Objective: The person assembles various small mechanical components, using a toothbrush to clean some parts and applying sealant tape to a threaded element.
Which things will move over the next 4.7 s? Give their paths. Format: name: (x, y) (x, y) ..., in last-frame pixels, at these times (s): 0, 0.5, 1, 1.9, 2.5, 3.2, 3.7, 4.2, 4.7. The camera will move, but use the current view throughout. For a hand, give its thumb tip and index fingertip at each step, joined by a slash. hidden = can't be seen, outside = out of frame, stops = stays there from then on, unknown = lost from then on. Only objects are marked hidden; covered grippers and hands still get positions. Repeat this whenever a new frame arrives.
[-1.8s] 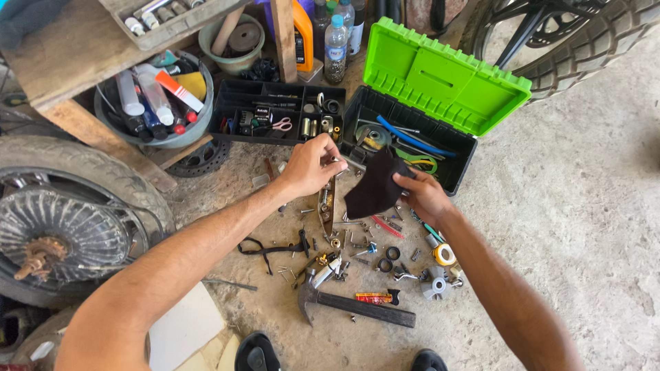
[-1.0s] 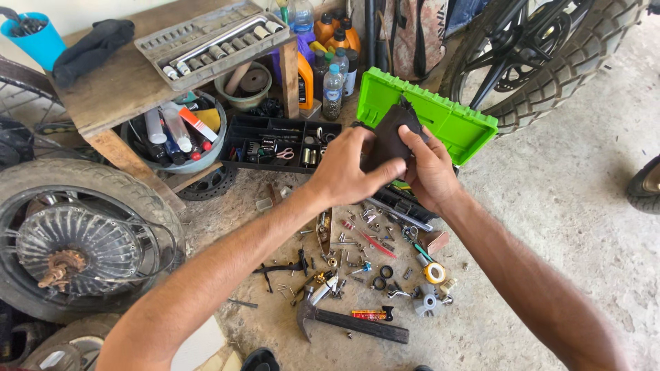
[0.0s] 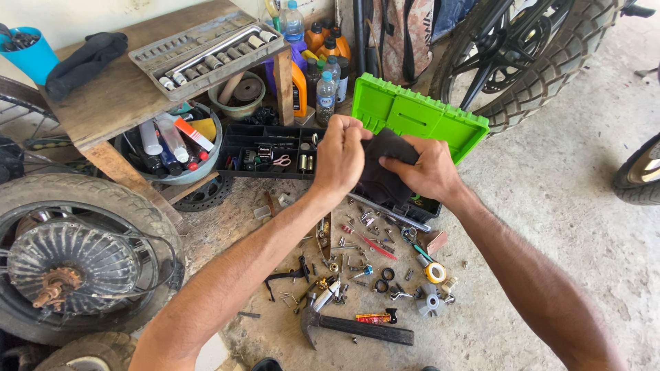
black cloth: (388, 165) (394, 143) (413, 163) (398, 153) (428, 144) (384, 148) (389, 161) (381, 154) (393, 149)
small shiny metal sleeve: hidden (376, 131) hidden hidden (343, 121) (353, 137) (359, 147) (357, 159) (368, 162)
left hand: (355, 123)/(359, 123) (378, 118)/(377, 115) (403, 143)/(395, 137) (374, 143)/(369, 160) (332, 110)/(331, 116) (361, 155)/(368, 140) (359, 166)/(358, 144) (358, 166)/(358, 155) (364, 177)/(370, 162)
right hand: (385, 163)/(390, 150) (392, 148)/(389, 130) (431, 141)/(405, 128) (382, 172)/(398, 147) (422, 144)/(430, 109) (373, 151)/(386, 130) (380, 162)/(395, 141) (367, 155)/(381, 135) (382, 150)/(397, 131)

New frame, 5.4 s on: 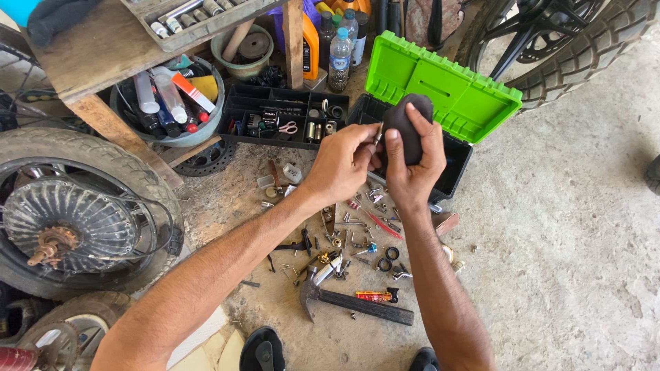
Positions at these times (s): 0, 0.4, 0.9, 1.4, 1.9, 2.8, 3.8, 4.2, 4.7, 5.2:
black cloth: (408, 128) (410, 129) (406, 140) (398, 149) (396, 147) (356, 213) (354, 239) stops
small shiny metal sleeve: (378, 134) (378, 141) (375, 139) (375, 136) (374, 132) (331, 116) (280, 125) (298, 130) (313, 134) (310, 132)
left hand: (372, 147)/(385, 127) (374, 156)/(384, 136) (375, 153)/(380, 128) (371, 153)/(376, 129) (370, 150)/(372, 127) (328, 130)/(332, 116) (280, 136)/(279, 131) (310, 144)/(305, 143) (317, 146)/(309, 145) (318, 144)/(312, 142)
right hand: (392, 132)/(410, 110) (396, 129)/(414, 108) (393, 141)/(408, 119) (383, 152)/(398, 131) (381, 149)/(398, 128) (355, 224)/(362, 205) (320, 180)/(324, 171) (320, 168)/(325, 160) (327, 169)/(332, 161) (334, 167)/(339, 159)

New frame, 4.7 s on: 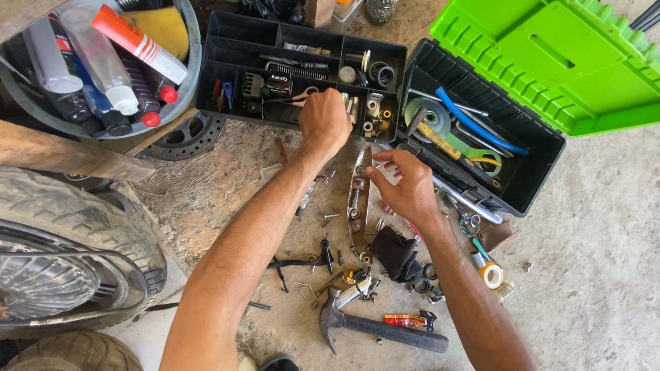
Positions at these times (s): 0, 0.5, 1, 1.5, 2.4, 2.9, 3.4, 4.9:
small crumpled silver glue tube: (306, 196) (306, 196) (306, 196) (309, 193) (312, 190) (361, 217) (436, 290) (439, 247)
left hand: (348, 117)/(337, 115) (353, 119)/(343, 115) (363, 155)/(352, 145) (336, 202)/(326, 192) (304, 208)/(305, 194) (345, 226)/(355, 213) (408, 304)/(414, 295) (411, 267)/(403, 244)
right hand: (370, 170)/(377, 156) (383, 171)/(390, 156) (417, 193)/(427, 178) (412, 225)/(420, 209) (384, 230)/(388, 218) (398, 260)/(425, 211) (455, 293)/(450, 277) (469, 248)/(457, 228)

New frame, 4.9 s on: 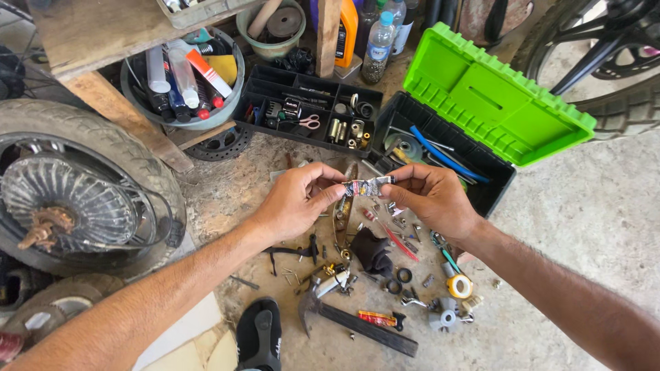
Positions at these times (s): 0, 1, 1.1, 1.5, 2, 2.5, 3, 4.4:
small crumpled silver glue tube: (366, 187) (321, 101) (323, 102) (321, 101) (318, 91) stops
left hand: (343, 191)/(343, 183) (304, 103)/(305, 94) (305, 105)/(306, 97) (308, 99)/(308, 93) (312, 94)/(304, 91) (349, 118)/(347, 104) (389, 175)/(386, 168) (387, 216)/(385, 209)
right hand: (388, 192)/(385, 184) (346, 116)/(351, 114) (347, 122)/(352, 119) (353, 131)/(359, 129) (366, 131)/(370, 126) (400, 160)/(402, 148) (435, 200)/(438, 188) (421, 216)/(421, 210)

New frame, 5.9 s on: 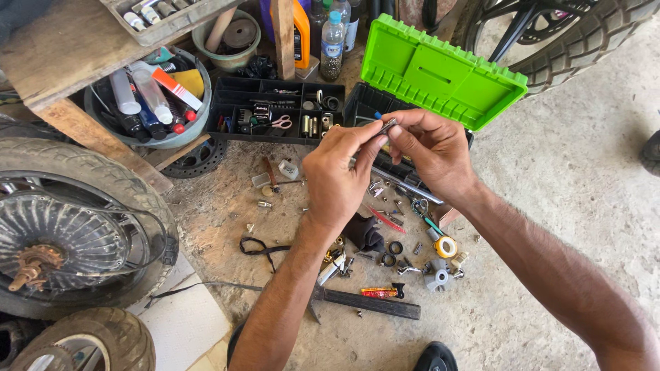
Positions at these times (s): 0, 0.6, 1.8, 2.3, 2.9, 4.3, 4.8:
small slotted metal block: (388, 127) (376, 129) (323, 153) (324, 140) (328, 135) hidden (361, 135)
red toothbrush: (384, 218) (384, 218) (371, 204) (373, 153) (362, 167) (381, 130) (399, 121)
left hand: (383, 136)/(377, 120) (369, 135)/(373, 130) (318, 157)/(324, 148) (319, 146)/(324, 134) (325, 144)/(328, 130) (336, 148)/(336, 135) (355, 157)/(338, 134)
right hand: (393, 131)/(384, 120) (388, 129)/(380, 122) (373, 213)/(378, 204) (380, 155)/(372, 151) (368, 171)/(361, 158) (382, 131)/(366, 152) (379, 139)/(372, 139)

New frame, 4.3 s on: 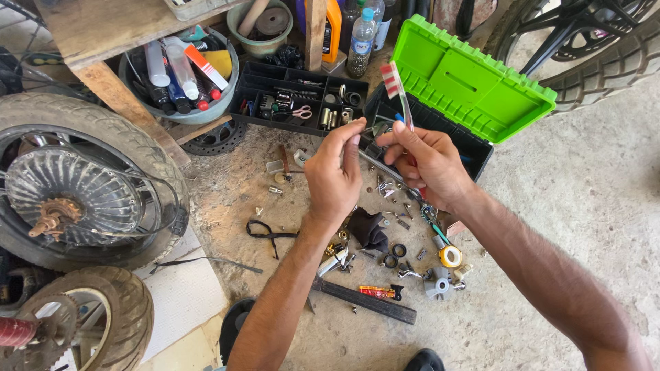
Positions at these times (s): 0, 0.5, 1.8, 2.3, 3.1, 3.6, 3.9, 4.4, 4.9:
black cloth: (367, 230) (367, 230) (367, 230) (367, 230) (359, 228) (377, 203) (392, 128) (383, 141) (383, 156)
small slotted metal block: hidden (384, 128) (356, 123) (346, 126) (324, 135) (320, 133) (330, 131) (358, 149) hidden
red toothbrush: (407, 118) (426, 108) (405, 136) (394, 157) (393, 203) (392, 235) stops
left hand: (359, 138)/(360, 125) (377, 147)/(363, 122) (346, 132)/(349, 124) (338, 132)/(342, 126) (323, 142)/(322, 128) (313, 139)/(318, 127) (321, 137)/(330, 127) (350, 150)/(356, 136) (358, 146)/(367, 135)
right hand: (405, 126)/(387, 146) (401, 133)/(394, 133) (405, 141)/(397, 153) (397, 161)/(396, 164) (361, 257)/(355, 216) (379, 192)/(374, 186) (381, 135)/(390, 99) (391, 157)/(379, 129) (388, 172)/(375, 145)

